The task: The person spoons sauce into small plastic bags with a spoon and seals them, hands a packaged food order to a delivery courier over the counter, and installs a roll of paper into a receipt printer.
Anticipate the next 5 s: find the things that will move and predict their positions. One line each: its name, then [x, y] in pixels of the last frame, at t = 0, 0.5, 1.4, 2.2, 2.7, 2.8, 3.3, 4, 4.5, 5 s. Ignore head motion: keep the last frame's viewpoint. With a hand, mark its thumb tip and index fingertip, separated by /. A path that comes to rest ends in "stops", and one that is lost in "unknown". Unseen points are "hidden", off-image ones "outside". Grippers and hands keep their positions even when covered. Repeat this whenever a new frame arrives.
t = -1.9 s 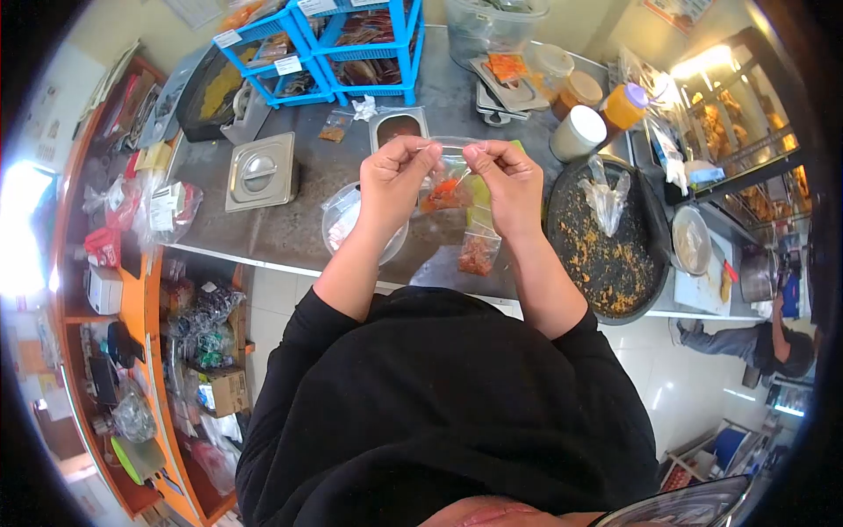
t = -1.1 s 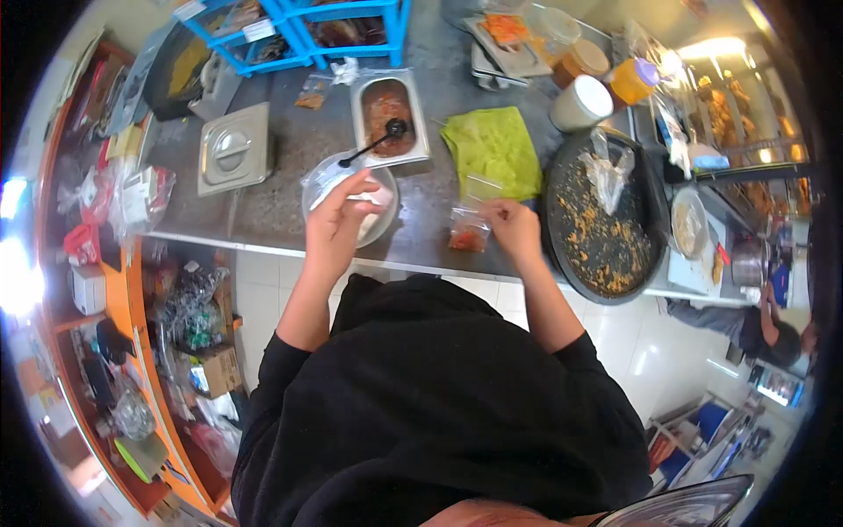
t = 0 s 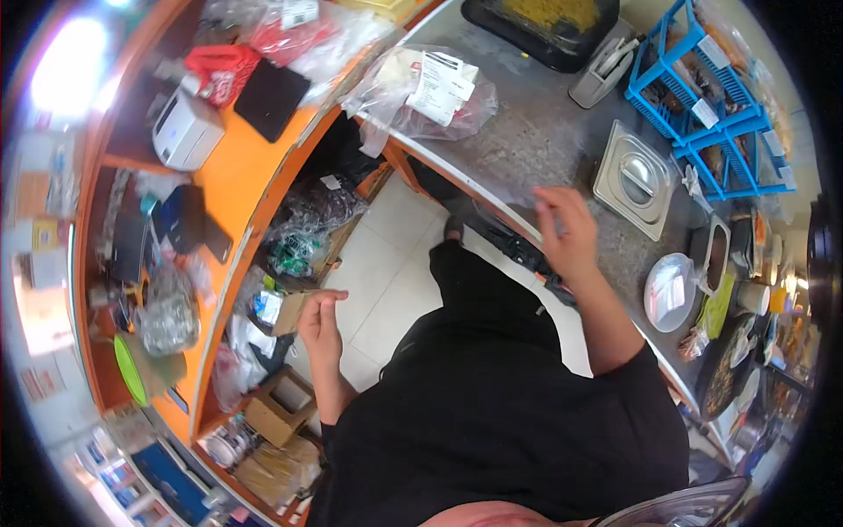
bagged red food order with receipt: [292, 29] [292, 29] [299, 24] [275, 13] [165, 29] [132, 49] [99, 55] hidden hidden hidden
left hand: [328, 296]/[341, 298] [270, 179]/[276, 177] [274, 4]/[276, 11] [237, 1]/[246, 4] [121, 30]/[132, 32] [91, 45]/[103, 45] unknown
right hand: [543, 206]/[539, 193] [497, 114]/[494, 103] [508, 137]/[521, 129] [505, 135]/[513, 116] [507, 149]/[525, 138] [490, 134]/[511, 120] [500, 140]/[516, 120] [616, 240]/[634, 232] [688, 359]/[703, 354] [695, 339]/[696, 339]

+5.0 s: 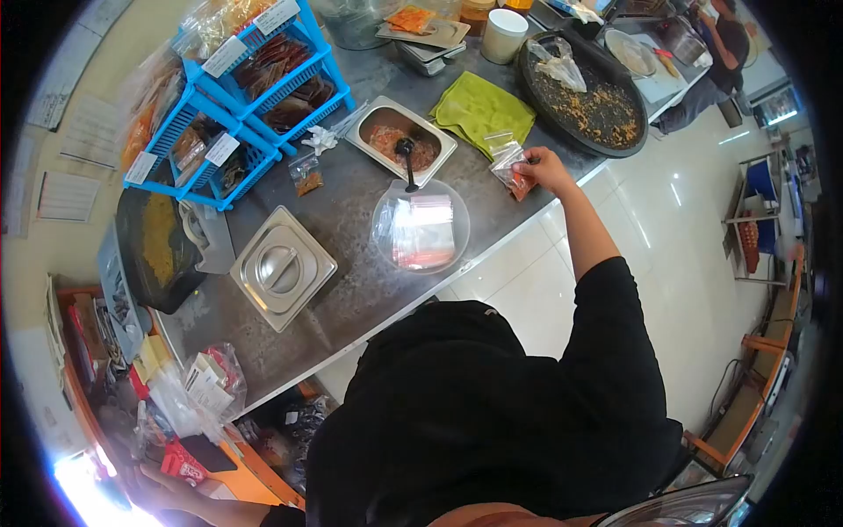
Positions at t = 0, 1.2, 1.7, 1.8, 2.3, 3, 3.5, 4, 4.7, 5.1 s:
small clear zip bag of sauce: [515, 175] [227, 184] [242, 162] [247, 157] hidden hidden hidden hidden hidden hidden
small clear zip bag of sauce: [506, 158] [230, 172] hidden hidden hidden hidden hidden hidden hidden hidden
small clear zip bag of sauce: hidden hidden hidden hidden hidden hidden [445, 221] [446, 218] [457, 212] [475, 245]
left hand: [134, 463]/[128, 460] [182, 493]/[174, 503] [187, 498]/[185, 496] [190, 496]/[185, 492] [195, 492]/[193, 488] [428, 238]/[424, 232] [458, 229]/[456, 224] [442, 227]/[451, 231] [455, 231]/[457, 241] [457, 218]/[457, 194]
right hand: [513, 168]/[515, 162] [248, 169]/[251, 161] [238, 142]/[246, 132] [237, 138]/[246, 129] [242, 192]/[238, 169] [503, 129]/[499, 125] [474, 190]/[461, 190] [479, 217]/[463, 207] [473, 206]/[469, 197] [472, 224]/[468, 222]

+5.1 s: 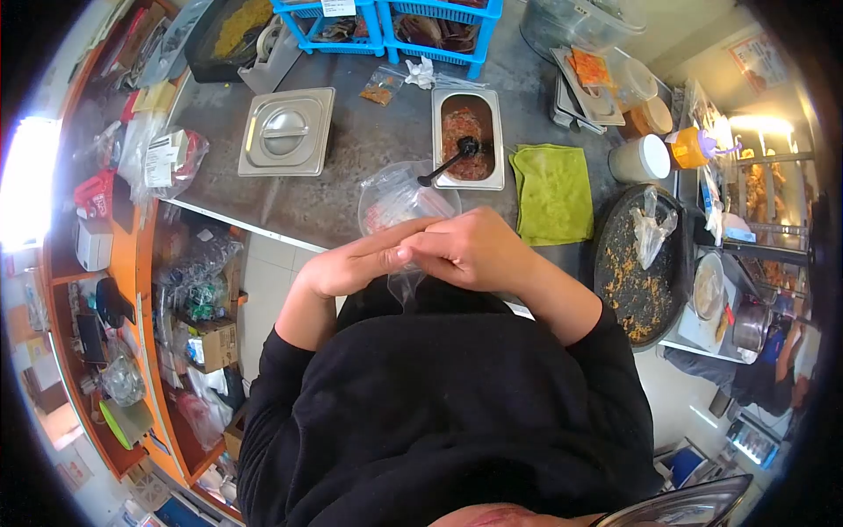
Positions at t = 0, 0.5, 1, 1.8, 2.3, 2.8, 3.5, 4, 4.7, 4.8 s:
black long-handled spoon: [449, 162] [460, 146] [490, 147] [510, 163] [515, 143] [514, 163] [517, 154] [512, 150] [531, 106] [523, 119]
small clear zip bag of sauce: [406, 278] [385, 177] [420, 164] [414, 163] [416, 139] [409, 144] [411, 146] [417, 149] [451, 137] [451, 139]
left hand: [411, 246]/[441, 227] [397, 182]/[369, 137] [430, 182]/[416, 134] [431, 180]/[395, 130] [436, 158]/[386, 96] [428, 162]/[361, 103] [434, 166]/[370, 105] [438, 169]/[379, 104] [472, 161]/[410, 84] [473, 159]/[407, 84]
right hand: [424, 262]/[425, 257] [473, 151]/[469, 139] [489, 148]/[485, 147] [528, 148]/[520, 148] [538, 125]/[530, 127] [531, 150]/[524, 151] [536, 137]/[529, 139] [533, 135]/[525, 138] [533, 89]/[529, 89] [514, 108]/[516, 105]

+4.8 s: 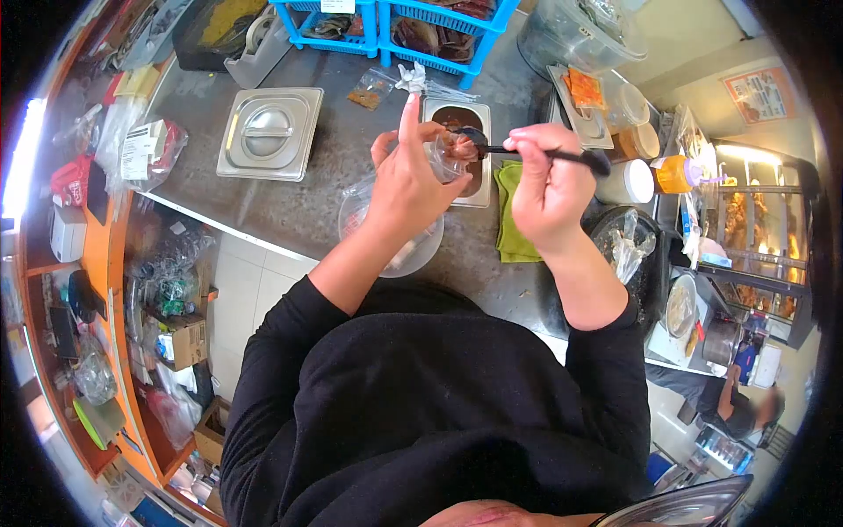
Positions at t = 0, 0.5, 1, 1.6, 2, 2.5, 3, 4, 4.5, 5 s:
black long-handled spoon: [527, 152] [497, 192] [513, 143] [513, 153] [515, 161] [444, 182] stops
small clear zip bag of sauce: [445, 159] [439, 159] [410, 157] [409, 153] [424, 156] [444, 165] [497, 181] [490, 233] [484, 262] [502, 241]
left hand: [464, 180]/[407, 98] [461, 178]/[387, 100] [431, 169]/[342, 108] [428, 167]/[345, 106] [442, 171]/[359, 102] [466, 180]/[383, 97] [472, 176]/[474, 169] [487, 205]/[488, 195] [482, 236]/[489, 233] [389, 247]/[389, 245]
right hand: [519, 140]/[522, 138] [490, 201]/[499, 202] [537, 138]/[528, 134] [545, 147]/[542, 139] [553, 168]/[551, 159] [476, 189]/[481, 174] [526, 188]/[529, 191] [523, 212]/[522, 197] [511, 245]/[504, 240] [527, 244]/[541, 221]

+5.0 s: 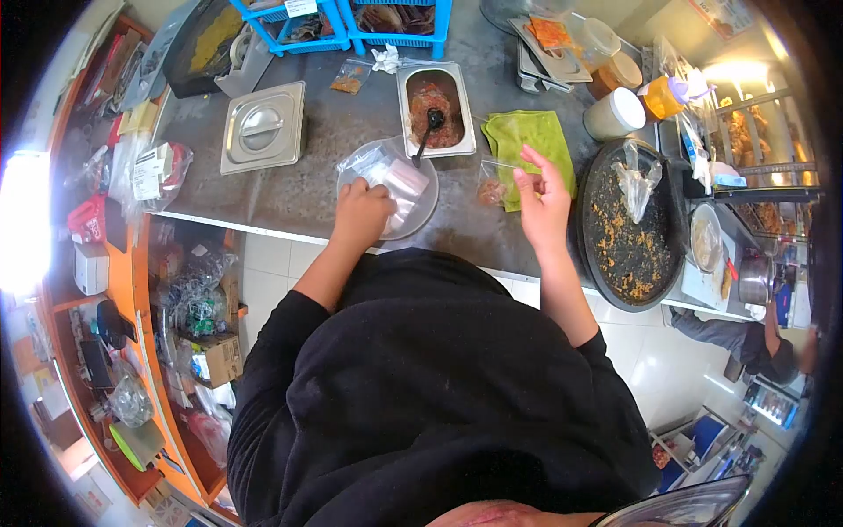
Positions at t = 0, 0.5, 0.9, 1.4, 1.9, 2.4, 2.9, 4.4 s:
black long-handled spoon: [425, 137] [425, 137] [425, 137] [425, 137] [425, 137] [431, 116] [431, 135] [467, 107]
small clear zip bag of sauce: hidden [412, 211] [414, 231] [415, 216] [389, 250] [347, 178] [346, 161] [348, 163]
left hand: [387, 209]/[388, 208] [408, 210]/[410, 216] [410, 216]/[407, 227] [403, 211]/[398, 229] [395, 210]/[426, 201] [323, 156]/[359, 147] [323, 150]/[342, 126] [380, 180]/[319, 124]
right hand: [515, 173]/[525, 149] [425, 215]/[421, 198] [414, 230]/[415, 218] [427, 209]/[429, 202] [406, 233]/[402, 227] [443, 126]/[430, 112] [444, 167]/[434, 160] [484, 86]/[480, 81]

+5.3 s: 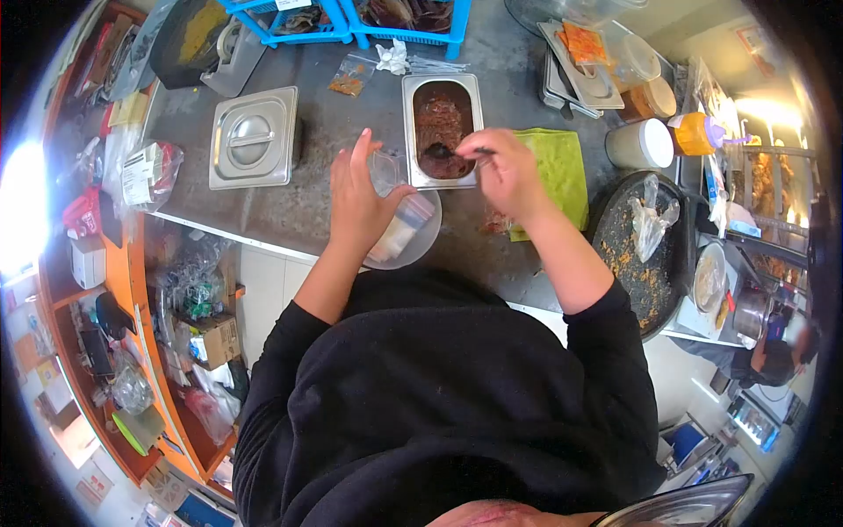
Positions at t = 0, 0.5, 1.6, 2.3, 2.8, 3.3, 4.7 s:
black long-handled spoon: [468, 154] [472, 157] [506, 148] [516, 148] [474, 196] [522, 131] [435, 199]
small clear zip bag of sauce: [382, 175] [385, 173] [385, 171] [428, 145] [423, 147] [410, 148] [453, 268]
left hand: [408, 192]/[364, 132] [411, 192]/[366, 130] [418, 189]/[353, 120] [457, 163]/[379, 85] [454, 164]/[368, 87] [448, 163]/[351, 90] [455, 228]/[460, 217]
right hand: [477, 156]/[466, 149] [486, 148]/[483, 147] [551, 147]/[550, 144] [592, 162]/[595, 153] [522, 223]/[527, 235] [603, 152]/[601, 148] [479, 239]/[474, 225]

